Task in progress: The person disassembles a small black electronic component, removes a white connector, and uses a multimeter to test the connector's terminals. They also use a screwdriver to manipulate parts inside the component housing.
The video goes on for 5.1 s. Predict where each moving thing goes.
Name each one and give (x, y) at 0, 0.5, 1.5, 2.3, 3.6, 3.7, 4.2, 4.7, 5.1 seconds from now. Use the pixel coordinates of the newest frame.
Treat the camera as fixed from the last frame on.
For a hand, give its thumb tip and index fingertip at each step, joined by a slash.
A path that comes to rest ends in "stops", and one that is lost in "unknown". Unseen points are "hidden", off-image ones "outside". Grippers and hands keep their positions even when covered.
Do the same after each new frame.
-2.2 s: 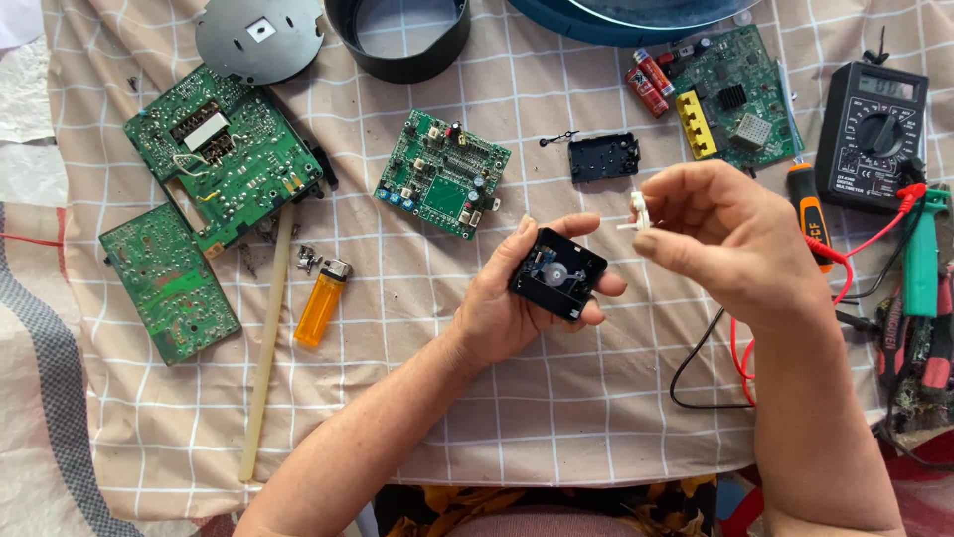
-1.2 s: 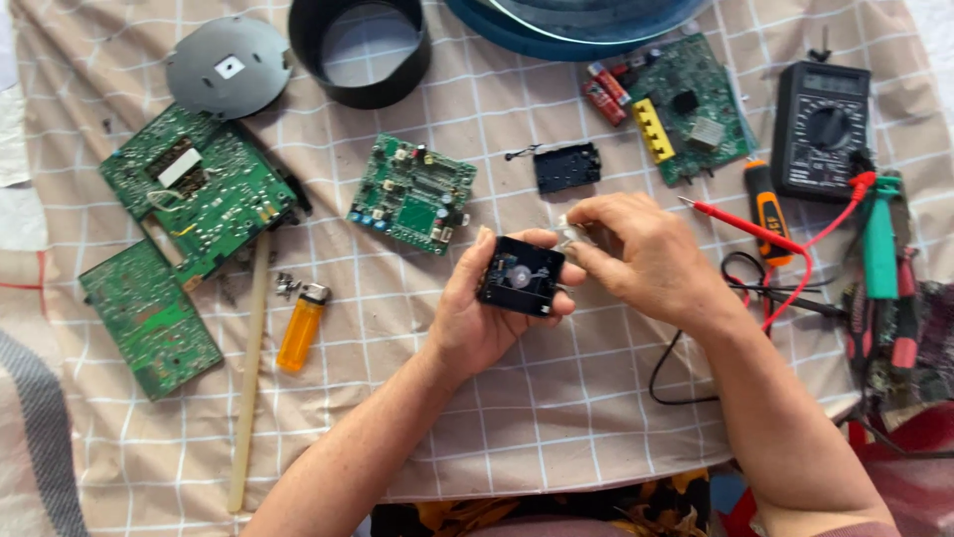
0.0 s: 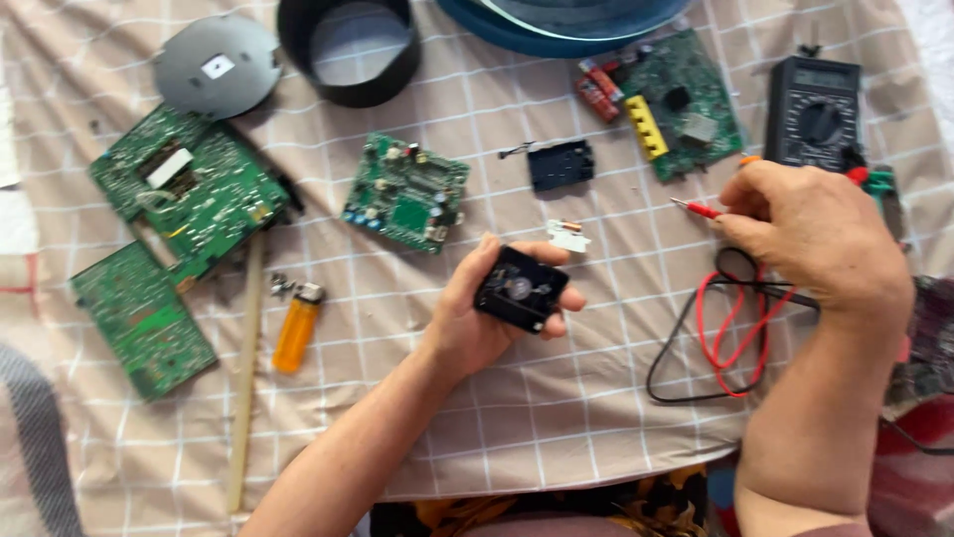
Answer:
small black square clock-movement housing: (520, 288) (512, 280) (494, 280) (469, 269) (528, 272) (521, 268) stops
red multimeter probe with lead: (715, 216) (702, 188) (562, 253) (542, 236) (651, 232) stops
black multimeter probe: (806, 303) (806, 303) (806, 303) (806, 303) (788, 285) (787, 285) (791, 299) (626, 386) (615, 389)
left hand: (489, 239)/(562, 255) (477, 231)/(550, 242) (451, 236)/(526, 231) (424, 226)/(494, 214) (537, 251)/(541, 226) (539, 262)/(538, 217) (582, 329)/(577, 278) (650, 399)/(660, 362) (642, 402)/(653, 367)
right hand: (728, 228)/(737, 211) (715, 211)/(717, 182) (590, 254)/(587, 248) (563, 291)/(556, 266) (777, 294)/(777, 270) (775, 296)/(775, 277) (787, 318)/(800, 297) (799, 300)/(811, 281) (774, 296)/(781, 270)

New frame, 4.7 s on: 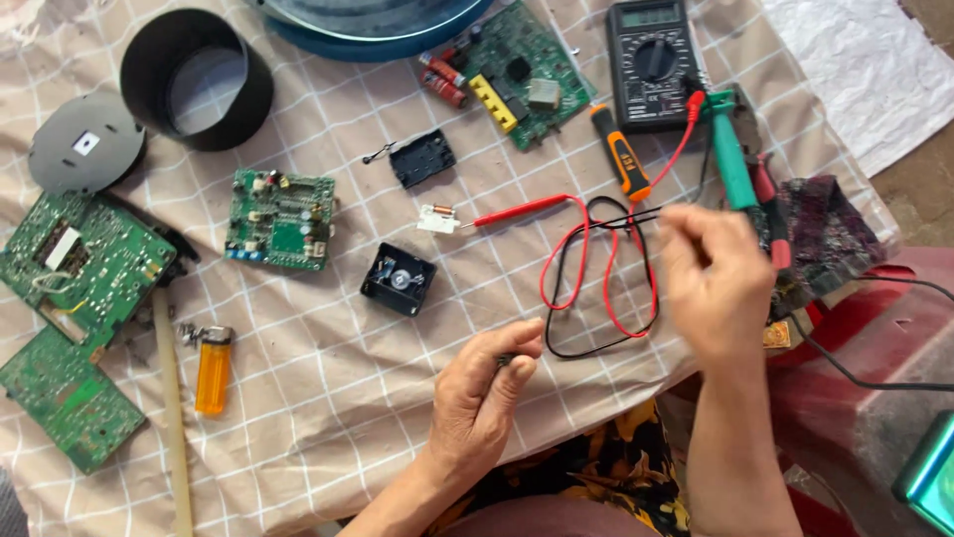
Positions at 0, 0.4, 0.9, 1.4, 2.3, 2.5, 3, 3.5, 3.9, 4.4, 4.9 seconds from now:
black multimeter probe: (507, 359) (503, 364) (509, 370) (472, 365) (417, 310) (390, 331) (394, 329) (391, 313) stops
black multimeter lead wire: (555, 352) (554, 359) (536, 354) (609, 374) (612, 369) (596, 373) (621, 373) stops
orange and black screwdriver: (616, 143) (616, 143) (616, 143) (616, 143) (616, 143) (616, 143) (627, 113) (681, 128) (659, 163) (681, 244) (664, 251)
orange lighter: (213, 371) (213, 371) (213, 371) (213, 371) (213, 371) (213, 371) (213, 371) (213, 371) (204, 355) (291, 341) (339, 334)
left hand: (532, 366)/(535, 328) (523, 371)/(525, 335) (525, 382)/(521, 346) (476, 378)/(470, 333) (396, 342)/(381, 302) (374, 363)/(356, 321) (381, 380)/(356, 350) (240, 385)/(207, 368) (230, 364)/(195, 339) (314, 352)/(325, 320) (385, 334)/(370, 308)
right hand: (666, 235)/(669, 215) (652, 237)/(650, 212) (681, 230)/(688, 207) (553, 248)/(539, 208) (595, 206)/(598, 193) (578, 215)/(577, 198) (623, 134)/(622, 114) (689, 113)/(669, 101) (697, 199)/(703, 138) (753, 226)/(702, 224) (745, 247)/(721, 209)

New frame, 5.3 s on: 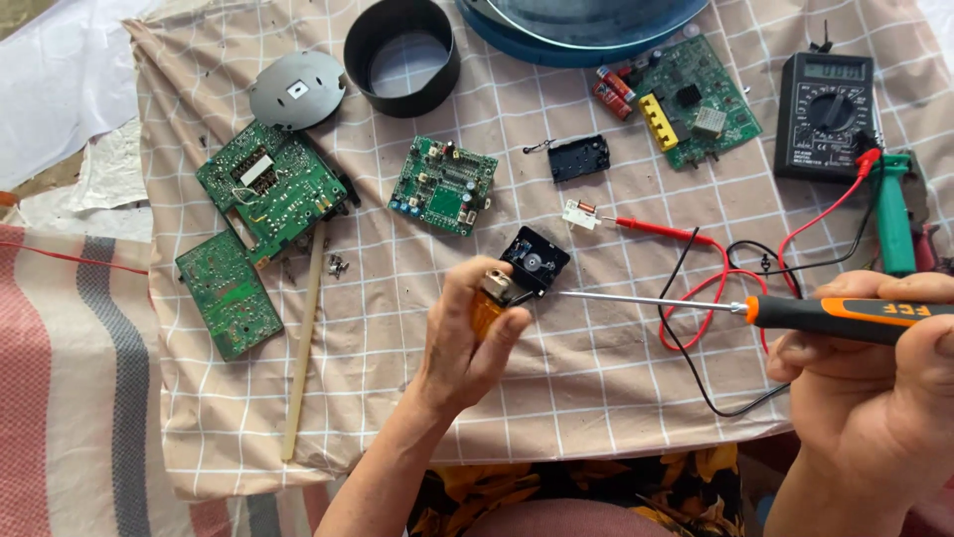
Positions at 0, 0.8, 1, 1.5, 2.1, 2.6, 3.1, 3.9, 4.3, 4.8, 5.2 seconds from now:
orange and black screwdriver: (812, 315) (887, 362) (889, 344) (876, 332) (852, 314) (846, 308) (865, 311) (876, 320) (885, 319) (922, 329) (917, 332)
orange lighter: (487, 304) (523, 318) (507, 304) (510, 301) (503, 297) (523, 292) (527, 291) (516, 265) (518, 255) (472, 82) hidden
left hand: (526, 311)/(507, 266) (542, 333)/(544, 294) (524, 319)/(524, 302) (503, 295)/(495, 334) (528, 298)/(517, 331) (509, 287)/(515, 320) (508, 282)/(523, 316) (434, 223)/(554, 235) (423, 213)/(555, 218) (487, 100)/(562, 72) outside
right hand: (948, 333)/(908, 278) outside outside outside outside outside/(948, 284) outside outside outside outside outside

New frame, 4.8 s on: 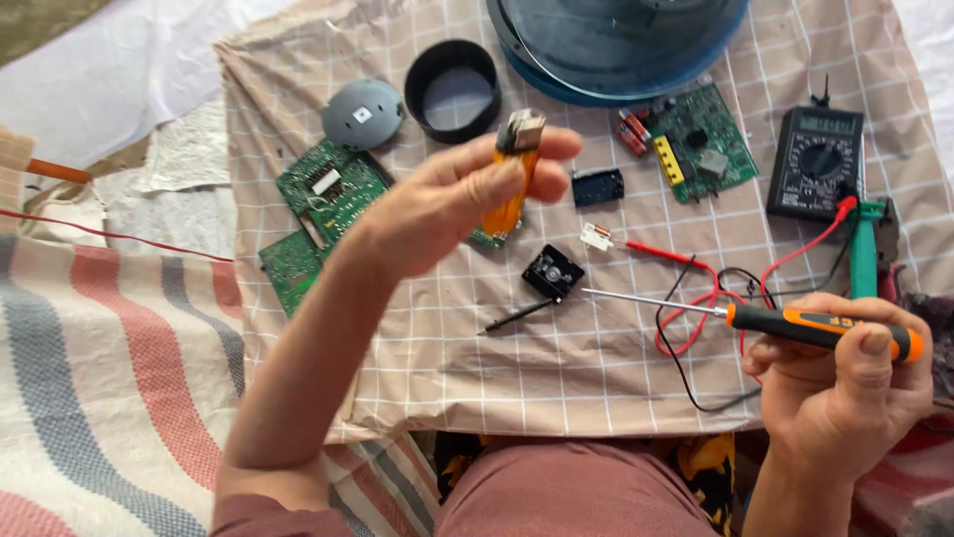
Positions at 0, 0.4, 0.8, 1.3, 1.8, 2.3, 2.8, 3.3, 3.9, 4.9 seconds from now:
orange and black screwdriver: (787, 324) (785, 324) (784, 323) (779, 326) (772, 316) (772, 302) (758, 302) (740, 300) stops
orange lighter: (510, 176) (515, 120) (545, 126) (561, 103) (554, 205) (551, 248) (517, 265) (539, 270) stops
left hand: (516, 174)/(564, 146) (520, 118)/(588, 85) (565, 128)/(621, 106) (589, 112)/(576, 144) (435, 196)/(451, 181) (550, 269)/(564, 243) (537, 256)/(508, 287) stops
right hand: (871, 337)/(864, 315) (867, 337)/(861, 315) (863, 332)/(862, 314) (855, 333)/(855, 315) (852, 319)/(834, 302) (860, 312)/(847, 291) (836, 312)/(829, 295) (810, 307)/(808, 291) stops

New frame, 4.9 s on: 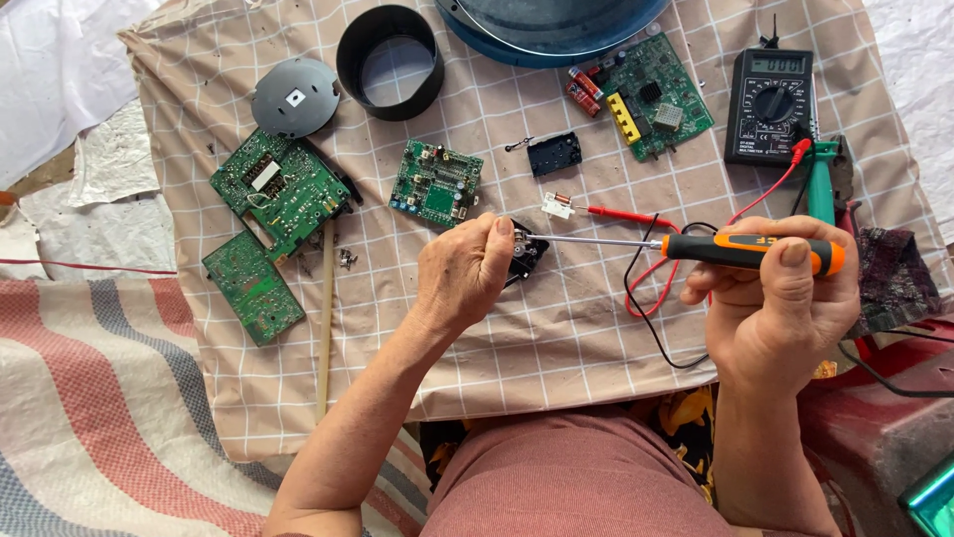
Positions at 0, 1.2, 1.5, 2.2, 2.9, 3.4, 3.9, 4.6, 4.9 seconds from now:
black multimeter probe: hidden (483, 281) (482, 279) (484, 280) (517, 292) (523, 307) (487, 293) (518, 298) (522, 294)
black multimeter lead wire: (677, 365) (677, 365) (677, 365) (677, 365) (677, 365) (677, 365) (677, 365) (730, 268) (735, 346)
orange and black screwdriver: (718, 249) (689, 263) (691, 264) (685, 267) (618, 284) (630, 312) (834, 204) (695, 195) (695, 195)
orange lighter: (517, 242) (361, 251) stops
left hand: (502, 224)/(489, 263) (492, 288)/(473, 266) (484, 290)/(479, 273) (489, 292)/(483, 275) (519, 305)/(514, 287) (519, 319)/(524, 304) (492, 304)/(496, 289) (525, 313)/(525, 296) (526, 306)/(528, 288)
right hand: (792, 248)/(788, 234) (763, 259)/(763, 249) (761, 260)/(760, 249) (754, 262)/(755, 250) (664, 294)/(667, 266) (668, 349)/(668, 302) (823, 221)/(864, 205) (628, 241)/(637, 214) (609, 284)/(593, 281)

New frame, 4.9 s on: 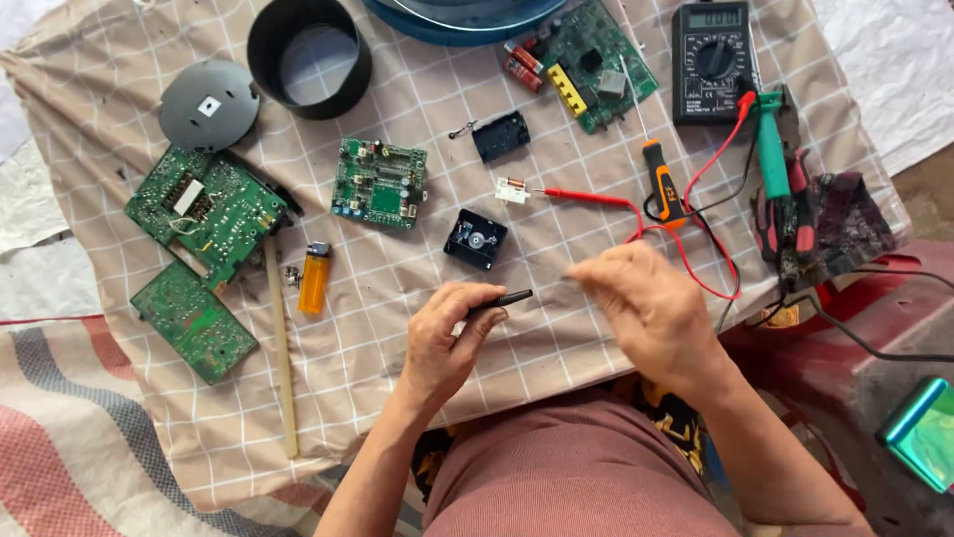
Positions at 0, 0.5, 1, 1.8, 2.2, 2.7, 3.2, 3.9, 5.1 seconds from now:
black multimeter probe: (498, 303) (514, 308) (517, 311) (510, 316) (529, 323) (537, 328) (545, 333) (546, 331) (655, 259)
black multimeter lead wire: (721, 322) (720, 326) (712, 320) (712, 273) (707, 278) (685, 297) (680, 303) (681, 301) (704, 231)
left hand: (504, 311)/(503, 292) (514, 314)/(515, 296) (514, 319)/(519, 301) (506, 323)/(511, 307) (518, 326)/(524, 313) (521, 331)/(528, 317) (528, 340)/(533, 322) (530, 341)/(537, 321) (639, 270)/(653, 240)
right hand: (587, 279)/(570, 277) (573, 296)/(557, 298) (558, 319)/(544, 288) (596, 324)/(581, 303) (586, 321)/(570, 316) (578, 327)/(571, 325) (579, 337)/(579, 335) (584, 336)/(582, 332) (681, 269)/(675, 264)

